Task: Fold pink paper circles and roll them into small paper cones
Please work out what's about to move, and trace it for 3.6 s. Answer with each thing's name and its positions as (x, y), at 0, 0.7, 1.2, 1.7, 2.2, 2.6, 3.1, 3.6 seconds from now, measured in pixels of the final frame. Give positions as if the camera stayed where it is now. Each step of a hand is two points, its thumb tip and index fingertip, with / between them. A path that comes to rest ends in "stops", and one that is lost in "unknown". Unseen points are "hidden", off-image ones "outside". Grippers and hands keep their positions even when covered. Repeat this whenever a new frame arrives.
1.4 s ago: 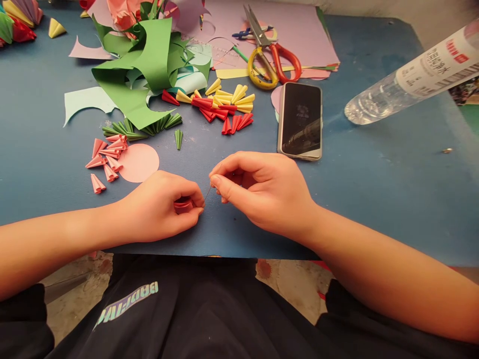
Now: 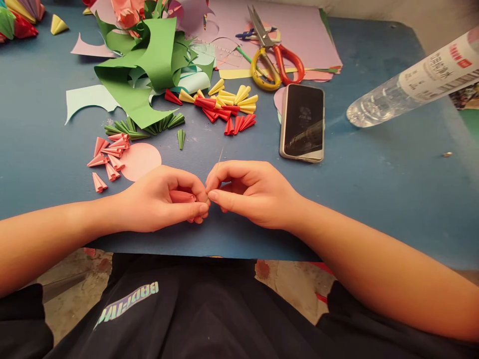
pink paper circle: (182, 197) (183, 179) (190, 192) (187, 184) (185, 180) (188, 181) (187, 185) (187, 187)
thin metal rolling needle: (214, 176) (222, 177) (211, 183) (221, 170) (223, 166) (223, 163) (227, 164) (227, 161)
left hand: (210, 214)/(203, 217) (195, 183)/(195, 163) (205, 196)/(184, 178) (210, 188)/(205, 181) (209, 187)/(202, 167) (209, 186)/(196, 194) (211, 191)/(197, 204) (213, 203)/(199, 205)
right hand: (207, 198)/(209, 196) (210, 194)/(217, 188) (205, 193)/(208, 187) (206, 185)/(210, 180) (201, 185)/(205, 184) (201, 186)/(209, 187) (204, 191)/(209, 189) (204, 194)/(205, 192)

